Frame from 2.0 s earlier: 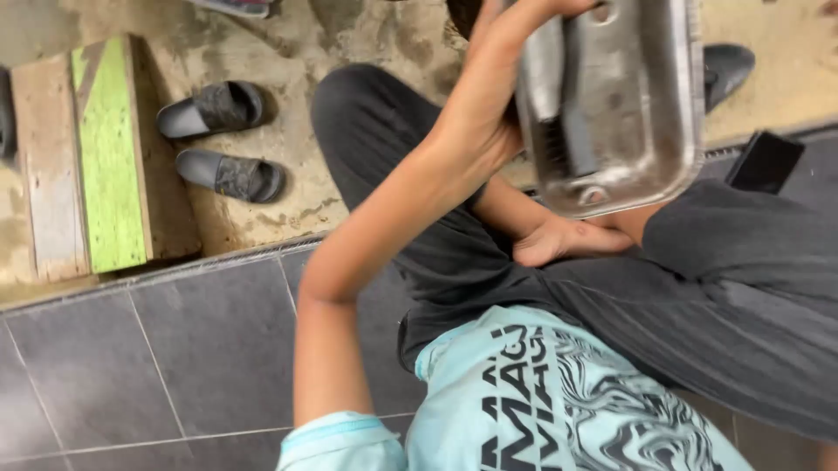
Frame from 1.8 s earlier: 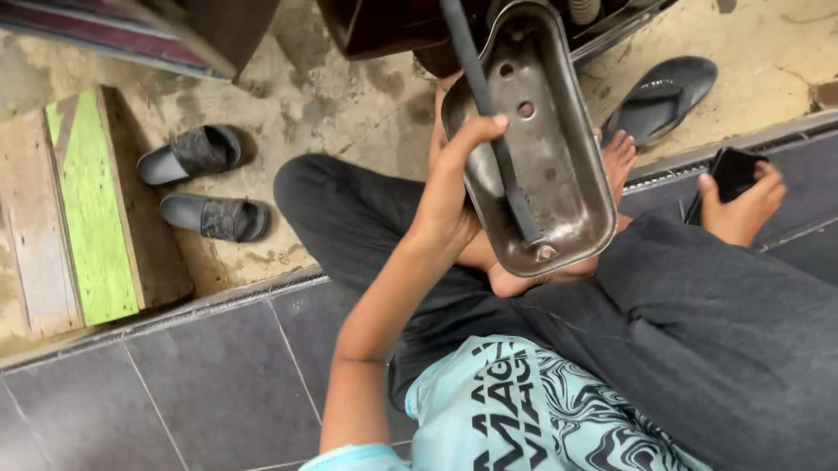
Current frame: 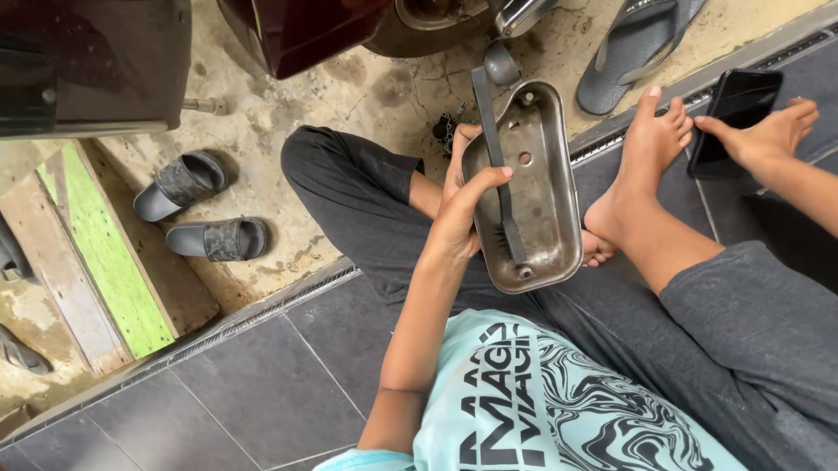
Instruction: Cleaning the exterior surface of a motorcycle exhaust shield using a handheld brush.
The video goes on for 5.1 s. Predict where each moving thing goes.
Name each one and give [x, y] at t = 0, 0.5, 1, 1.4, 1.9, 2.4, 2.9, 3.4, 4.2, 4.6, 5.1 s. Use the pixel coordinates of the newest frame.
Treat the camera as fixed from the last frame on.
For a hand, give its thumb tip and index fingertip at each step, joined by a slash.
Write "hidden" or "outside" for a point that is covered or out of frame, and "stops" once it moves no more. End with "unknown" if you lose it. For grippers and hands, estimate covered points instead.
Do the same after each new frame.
metal exhaust shield: [526, 190] [525, 189] [537, 214] [536, 225] [541, 230] [517, 221] [536, 218] [528, 229] [536, 221] [528, 220] [527, 229]
black handheld brush: [495, 164] [492, 166] [521, 177] [527, 189] [566, 120] [533, 182] [558, 117] [535, 205] [556, 111] [546, 128] [535, 203]
left hand: [506, 166]/[480, 136] [498, 169]/[473, 139] [523, 192]/[518, 144] [525, 194]/[520, 150] [486, 159]/[529, 157] [460, 158]/[493, 152] [480, 154]/[522, 144] [483, 162]/[523, 147] [487, 160]/[523, 151] [467, 157]/[509, 142] [487, 158]/[509, 154]

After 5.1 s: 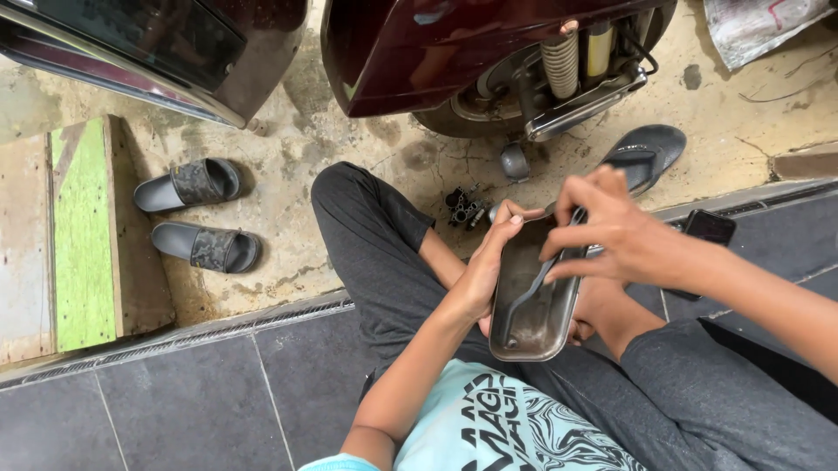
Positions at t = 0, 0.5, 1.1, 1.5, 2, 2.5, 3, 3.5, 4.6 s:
metal exhaust shield: [537, 285] [544, 282] [544, 297] [538, 283] [533, 279] [529, 277] [530, 275] [530, 289] [522, 260]
black handheld brush: [550, 264] [582, 189] [566, 228] [574, 197] [548, 256] [564, 203] [549, 235] [542, 249] [567, 182]
left hand: [517, 217]/[534, 219] [509, 217]/[531, 222] [518, 222]/[541, 229] [515, 215]/[532, 223] [514, 211]/[538, 216] [509, 211]/[518, 224] [504, 209]/[520, 219] [507, 222]/[531, 216] [502, 199]/[531, 203]
right hand: [550, 268]/[558, 246] [576, 214]/[585, 192] [573, 242]/[579, 218] [572, 221]/[571, 203] [548, 262]/[550, 243] [563, 226]/[567, 208] [552, 245]/[552, 224] [546, 247]/[551, 226] [560, 207]/[568, 188]

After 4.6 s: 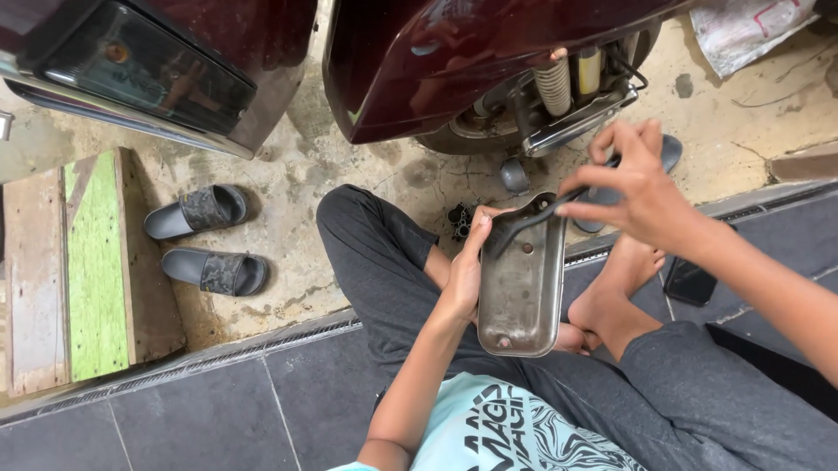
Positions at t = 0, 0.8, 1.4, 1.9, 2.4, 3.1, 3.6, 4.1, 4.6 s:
black handheld brush: [560, 200] [543, 261] [568, 203] [549, 269] [579, 203] [582, 201] [566, 237] [572, 212] [559, 257]
right hand: [555, 224]/[562, 205] [544, 270]/[547, 249] [566, 222]/[573, 207] [560, 264]/[563, 251] [580, 226]/[587, 206] [585, 225]/[595, 204] [574, 245]/[576, 229] [581, 229]/[586, 213] [569, 266]/[570, 245]

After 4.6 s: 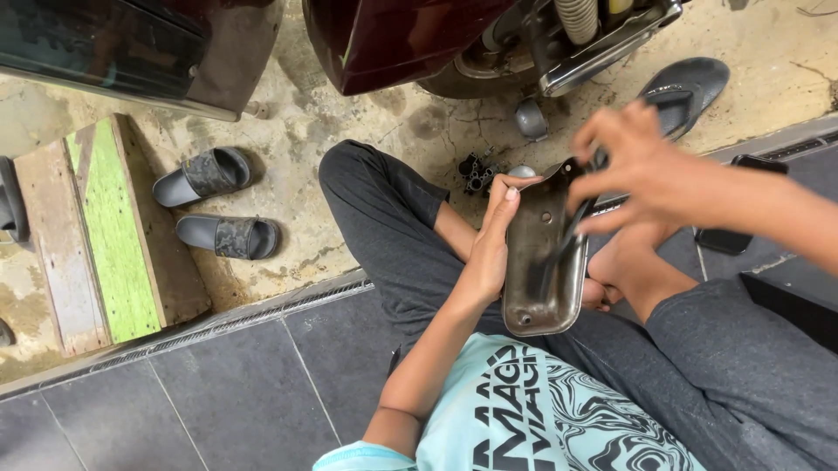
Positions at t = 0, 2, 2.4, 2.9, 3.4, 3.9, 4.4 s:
metal exhaust shield: [545, 254] [543, 250] [548, 247] [558, 246] [554, 253] [559, 254] [529, 229]
black handheld brush: [577, 217] [655, 126] [606, 167] [616, 183] [597, 205] [596, 206] [634, 143]
left hand: [509, 194]/[535, 190] [481, 196]/[531, 179] [477, 200]/[517, 179] [484, 212]/[516, 194] [495, 204]/[530, 193] [488, 208]/[525, 198] [464, 187]/[492, 175]
right hand: [589, 226]/[589, 203] [671, 136]/[677, 114] [604, 175]/[633, 150] [603, 180]/[635, 159] [583, 205]/[598, 174] [586, 202]/[598, 177] [612, 149]/[658, 130]

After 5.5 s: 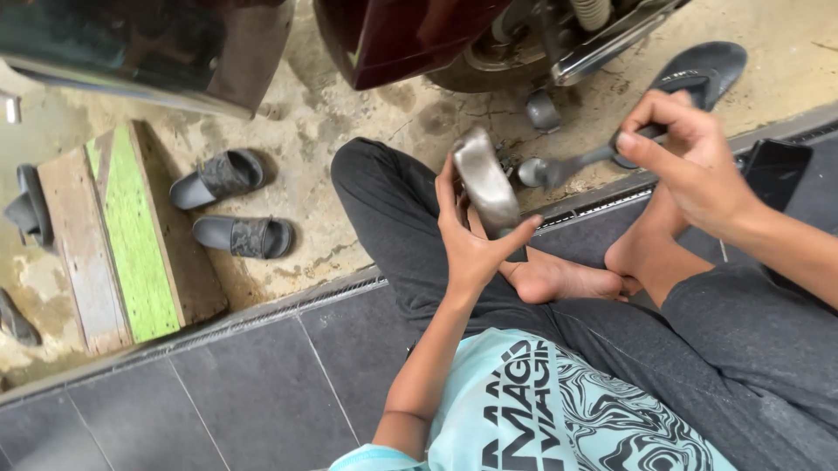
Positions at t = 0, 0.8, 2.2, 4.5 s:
metal exhaust shield: [488, 190] [495, 216] [544, 222] [581, 226]
black handheld brush: [609, 149] [580, 196] [645, 201] [670, 181]
left hand: [537, 224]/[460, 152] [536, 260]/[460, 179] [564, 270]/[518, 170] [595, 289]/[565, 174]
right hand: [619, 145]/[624, 149] [579, 199]/[612, 160] [645, 224]/[660, 172] [683, 190]/[711, 146]

